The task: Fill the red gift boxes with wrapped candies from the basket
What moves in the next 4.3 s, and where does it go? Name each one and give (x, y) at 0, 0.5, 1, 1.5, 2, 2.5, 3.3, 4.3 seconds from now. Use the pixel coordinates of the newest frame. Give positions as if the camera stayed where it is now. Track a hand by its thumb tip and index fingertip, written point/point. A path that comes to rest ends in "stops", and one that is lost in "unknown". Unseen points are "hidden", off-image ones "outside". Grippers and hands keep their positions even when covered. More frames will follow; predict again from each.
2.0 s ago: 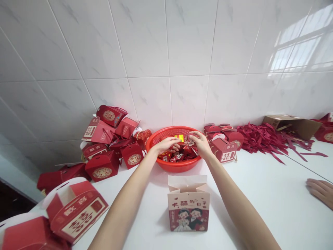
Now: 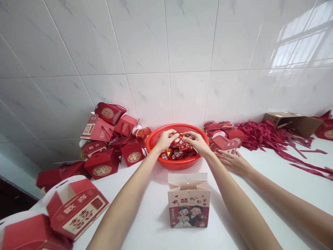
gift box with cartoon wedding couple: (189, 203) (189, 203) (190, 204) (189, 197) (187, 192) stops
bunch of red wrapped candies: (183, 142) (183, 142) (193, 139) (186, 155) (184, 158) (183, 158) (188, 155) hidden
left hand: (182, 135)/(178, 137) (182, 134)/(181, 134) (182, 180)/(181, 189) (184, 190)/(183, 172) (181, 185)/(180, 171) (181, 184)/(173, 175) (180, 186)/(182, 163) (179, 177)/(183, 173)
right hand: (182, 138)/(183, 136) (182, 139)/(185, 135) (194, 132)/(195, 129) (184, 152)/(186, 147) (180, 157)/(180, 153) (179, 156)/(180, 153) (181, 164)/(179, 159) (192, 161)/(188, 153)

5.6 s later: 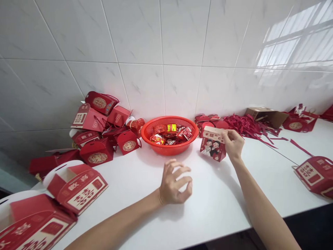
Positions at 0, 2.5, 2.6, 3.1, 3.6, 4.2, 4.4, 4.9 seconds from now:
gift box with cartoon wedding couple: (214, 144) (225, 134) stops
dark red gift box with gold emblem: hidden (79, 197) (77, 199) (134, 217) (181, 164) (184, 168) (181, 167) (176, 169)
left hand: (188, 180)/(191, 181) (100, 160)/(75, 173) (91, 178)/(66, 185) (121, 213)/(122, 222) (191, 171)/(191, 172) (189, 156)/(183, 161) (173, 154)/(167, 162) unknown
right hand: (222, 132)/(222, 133) (212, 138)/(212, 133) (212, 138)/(212, 133) (202, 143)/(201, 141) (190, 151)/(188, 150) (195, 151)/(195, 148) (192, 152)/(193, 151) (190, 152)/(189, 154)

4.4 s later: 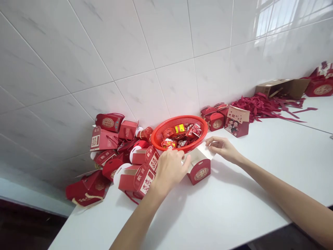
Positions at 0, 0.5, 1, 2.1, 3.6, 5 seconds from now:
dark red gift box with gold emblem: (198, 167) (194, 169) (192, 171) (197, 174) (193, 171) (193, 171)
right hand: (206, 149)/(207, 148) (204, 150)/(204, 151) (203, 150)/(203, 152) (205, 180)/(192, 154) (205, 146)/(201, 143) (205, 141)/(202, 139)

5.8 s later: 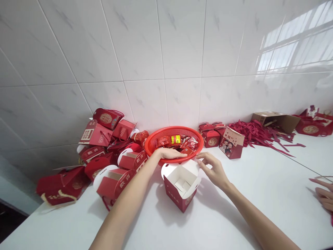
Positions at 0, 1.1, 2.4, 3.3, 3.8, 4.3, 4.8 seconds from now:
small bunch of red wrapped candies: hidden (186, 144) (192, 136) (196, 132) (194, 132) (184, 153) (179, 190)
red and white wrapped candy: hidden hidden hidden hidden (181, 134) (176, 139) (177, 139)
left hand: (186, 160)/(183, 164) (182, 137)/(182, 143) (183, 159)/(183, 155) (193, 143)/(192, 142) (184, 135)/(181, 135) (174, 142)/(172, 135) (176, 144)/(175, 136)
right hand: (198, 160)/(195, 160) (178, 149)/(181, 140) (190, 133)/(194, 132) (191, 133)/(196, 132) (189, 135)/(191, 131) (181, 162)/(181, 160) (175, 155)/(175, 153)

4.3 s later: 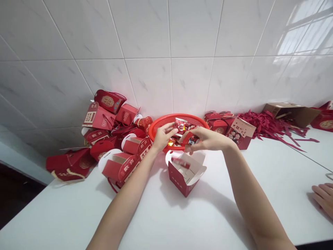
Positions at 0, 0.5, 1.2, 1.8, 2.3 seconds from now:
small bunch of red wrapped candies: (192, 140) (185, 179) stops
red and white wrapped candy: (181, 126) (182, 126) (187, 122) (186, 123) (188, 129)
left hand: (180, 129)/(177, 122) (182, 131)/(180, 123) (180, 125)/(186, 121) (178, 128)/(179, 116) (189, 133)/(189, 129)
right hand: (187, 150)/(187, 148) (180, 142)/(181, 140) (187, 126)/(187, 118) (189, 125)/(188, 105) (187, 130)/(189, 130)

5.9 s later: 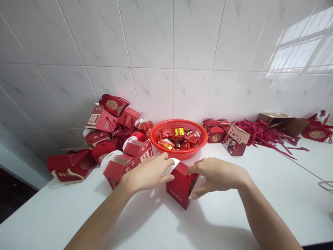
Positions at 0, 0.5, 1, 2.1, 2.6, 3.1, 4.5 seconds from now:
dark red gift box with gold emblem: (182, 185) (183, 186) (183, 187) (222, 147) (219, 143) stops
red gift box with double-happiness label: (119, 170) (119, 170) (119, 170) (119, 170) (119, 170) (122, 178) (177, 179)
left hand: (173, 175)/(173, 172) (175, 179)/(189, 155) (181, 186)/(186, 180) (176, 183)/(182, 165) (133, 140)/(136, 138) (122, 163)/(123, 165) (161, 184)/(170, 167)
right hand: (193, 194)/(195, 181) (191, 191)/(190, 177) (187, 185)/(193, 176) (217, 143)/(227, 139) (215, 145)/(226, 132) (197, 155)/(196, 143) (185, 180)/(187, 161)

